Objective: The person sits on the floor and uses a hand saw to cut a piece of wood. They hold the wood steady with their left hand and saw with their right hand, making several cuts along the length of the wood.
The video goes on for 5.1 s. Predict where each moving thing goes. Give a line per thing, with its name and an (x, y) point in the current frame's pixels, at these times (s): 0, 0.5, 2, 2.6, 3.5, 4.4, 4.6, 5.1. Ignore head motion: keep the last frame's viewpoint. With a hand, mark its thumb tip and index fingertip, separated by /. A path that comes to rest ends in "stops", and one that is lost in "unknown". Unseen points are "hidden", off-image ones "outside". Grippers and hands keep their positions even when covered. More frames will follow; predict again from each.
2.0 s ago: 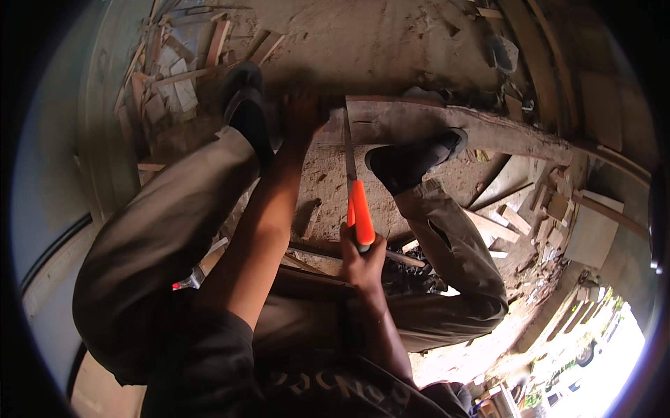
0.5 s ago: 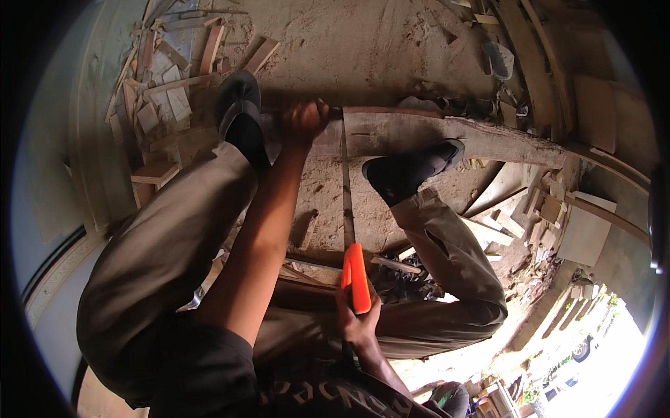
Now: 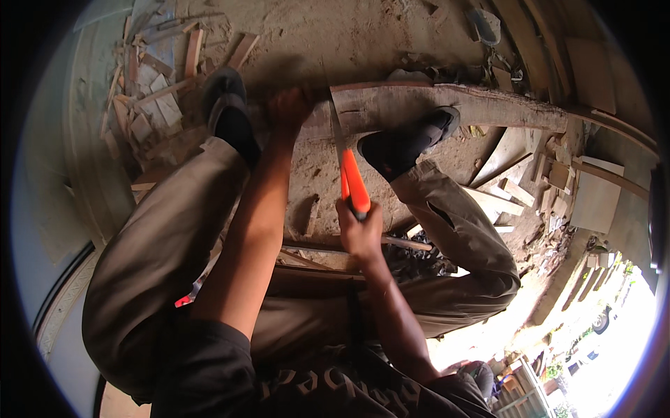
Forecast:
hand saw with orange handle: (344, 149) (332, 129) (332, 150) (344, 178) (345, 211) (341, 118) (344, 182) (346, 157)
left hand: (306, 86)/(299, 97) (303, 47)/(285, 44) (325, 53)/(314, 38) (371, 75)/(348, 52) (319, 93)/(305, 77) (359, 105)/(347, 84) (328, 86)/(314, 67) (354, 82)/(340, 62)
right hand: (337, 208)/(343, 225) (328, 165)/(333, 179) (329, 182)/(335, 194) (335, 222)/(338, 228) (340, 257)/(342, 256) (335, 156)/(340, 165) (339, 229)/(344, 231) (343, 202)/(349, 208)

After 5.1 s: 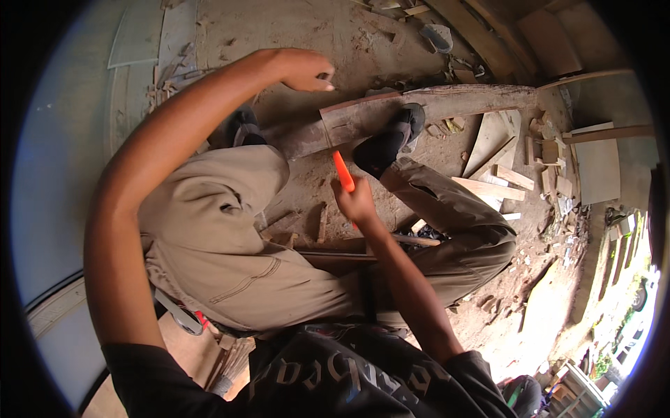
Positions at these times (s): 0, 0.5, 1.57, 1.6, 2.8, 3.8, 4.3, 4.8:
hand saw with orange handle: (335, 150) (310, 172) (338, 120) (339, 119) (319, 123) (368, 110) (365, 99) (371, 99)
left hand: (327, 92)/(317, 82) (323, 90)/(313, 80) (340, 3)/(338, 37) (344, 2)/(340, 35) (306, 7)/(306, 33) (308, 7)/(321, 8) (318, 16)/(323, 7) (330, 15)/(334, 13)
right hand: (338, 185)/(345, 193) (272, 211)/(287, 212) (331, 202)/(332, 188) (330, 202)/(331, 188) (321, 212)/(323, 204) (430, 186)/(420, 206) (420, 176)/(412, 197) (441, 184)/(424, 208)

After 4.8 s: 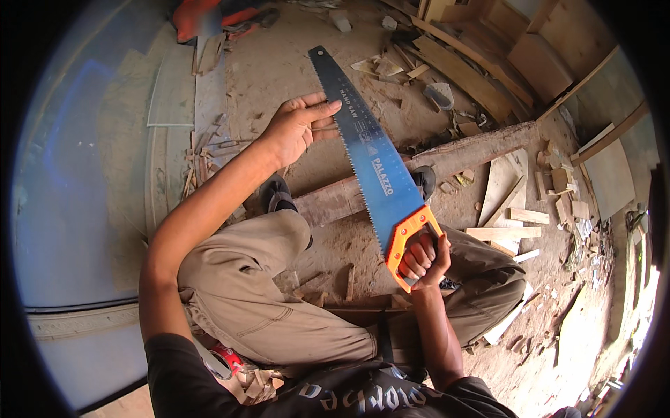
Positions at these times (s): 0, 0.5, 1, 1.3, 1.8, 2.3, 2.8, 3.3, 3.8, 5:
hand saw with orange handle: (377, 171) (371, 187) (371, 222) (366, 227) (363, 221) (361, 222) (354, 205) (346, 194) (358, 241) (359, 230)
left hand: (337, 106)/(341, 102) (332, 138)/(330, 138) (322, 181)/(313, 175) (328, 197)/(321, 190) (331, 200)/(324, 194) (342, 207)/(335, 199) (311, 196)/(315, 193) (318, 201)/(318, 197) (301, 199)/(301, 193) (335, 202)/(324, 180)
right hand: (446, 235)/(433, 257) (433, 224)/(423, 245) (376, 248)/(381, 251) (373, 257)/(380, 262) (367, 251)/(374, 257) (364, 253)/(371, 260) (354, 230)/(361, 241) (338, 224)/(346, 232) (358, 263)/(364, 272) (369, 272)/(381, 268)

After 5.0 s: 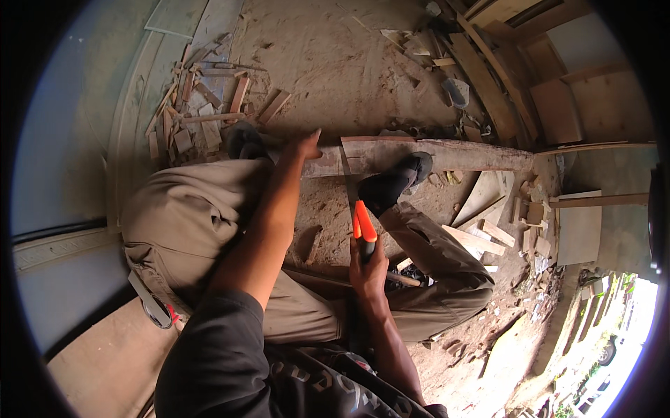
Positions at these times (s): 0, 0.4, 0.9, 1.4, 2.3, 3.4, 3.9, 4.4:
hand saw with orange handle: (355, 195) (357, 187) (353, 203) (357, 206) (351, 175) (367, 192) (386, 190) (367, 196)
left hand: (324, 157)/(319, 132) (327, 163)/(320, 136) (320, 158)/(316, 132) (320, 158)/(316, 137) (319, 142)/(313, 132) (339, 150)/(338, 130) (348, 157)/(325, 145) (338, 154)/(322, 137)
right hand: (354, 243)/(366, 242) (352, 227)/(361, 225) (351, 234)/(355, 240) (350, 238)/(354, 238) (345, 214)/(348, 218) (381, 236)/(384, 239) (400, 231)/(400, 239) (385, 238)/(388, 242)

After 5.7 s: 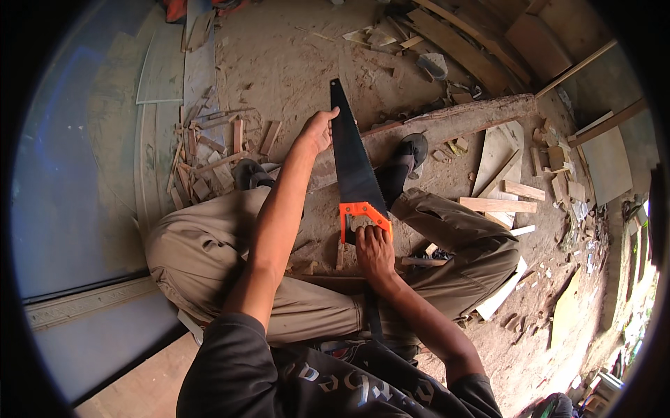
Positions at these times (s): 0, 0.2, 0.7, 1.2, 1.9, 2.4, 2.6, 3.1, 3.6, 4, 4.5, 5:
hand saw with orange handle: (356, 176) (352, 177) (346, 199) (353, 198) (352, 200) (339, 192) (339, 187) (346, 194) (341, 165) (337, 170) (339, 161) (343, 176)
left hand: (341, 107)/(342, 115) (333, 112)/(333, 118) (302, 152)/(296, 151) (313, 164)/(305, 152) (315, 165)/(305, 151) (314, 166)/(303, 152) (313, 163)/(301, 150) (319, 169)/(303, 148) (319, 173)/(305, 154) (320, 167)/(306, 150) (316, 164)/(308, 157) (317, 155)/(312, 160)
right hand: (363, 242)/(364, 231) (361, 243)/(361, 233) (355, 240)/(365, 241) (359, 234)/(368, 243) (355, 235)/(365, 244) (341, 233)/(349, 231) (341, 225)/(351, 224) (346, 224)/(355, 221) (341, 203)/(348, 203) (343, 207)/(349, 206) (343, 201)/(349, 202) (349, 215)/(352, 215)

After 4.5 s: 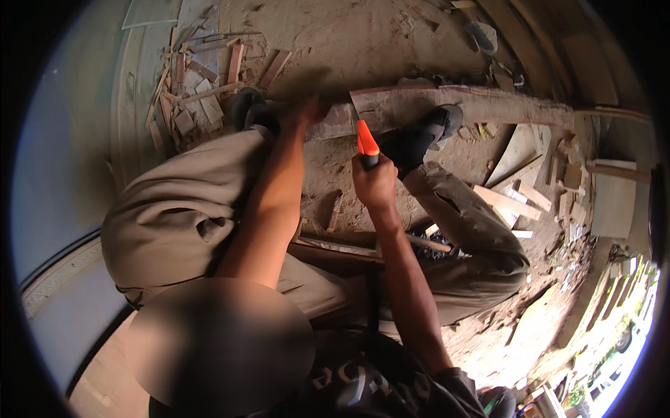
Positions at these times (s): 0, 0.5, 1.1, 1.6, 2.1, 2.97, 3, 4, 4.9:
hand saw with orange handle: (359, 119) (358, 136) (359, 144) (345, 120) (357, 156) (353, 171) (355, 182) (429, 149) (415, 149)
left hand: (324, 109)/(315, 99) (328, 101)/(320, 106) (327, 100)/(318, 103) (326, 102)/(320, 100) (312, 29)/(298, 21) (303, 58)/(297, 49) (298, 60)/(292, 50) (320, 81)/(317, 65) (353, 133)/(346, 111)
right hand: (355, 169)/(362, 170) (358, 187)/(362, 187) (356, 196)/(359, 197) (336, 159)/(344, 167) (348, 189)/(356, 206) (345, 197)/(352, 211) (347, 210)/(354, 225) (407, 185)/(404, 190) (396, 188)/(395, 197)

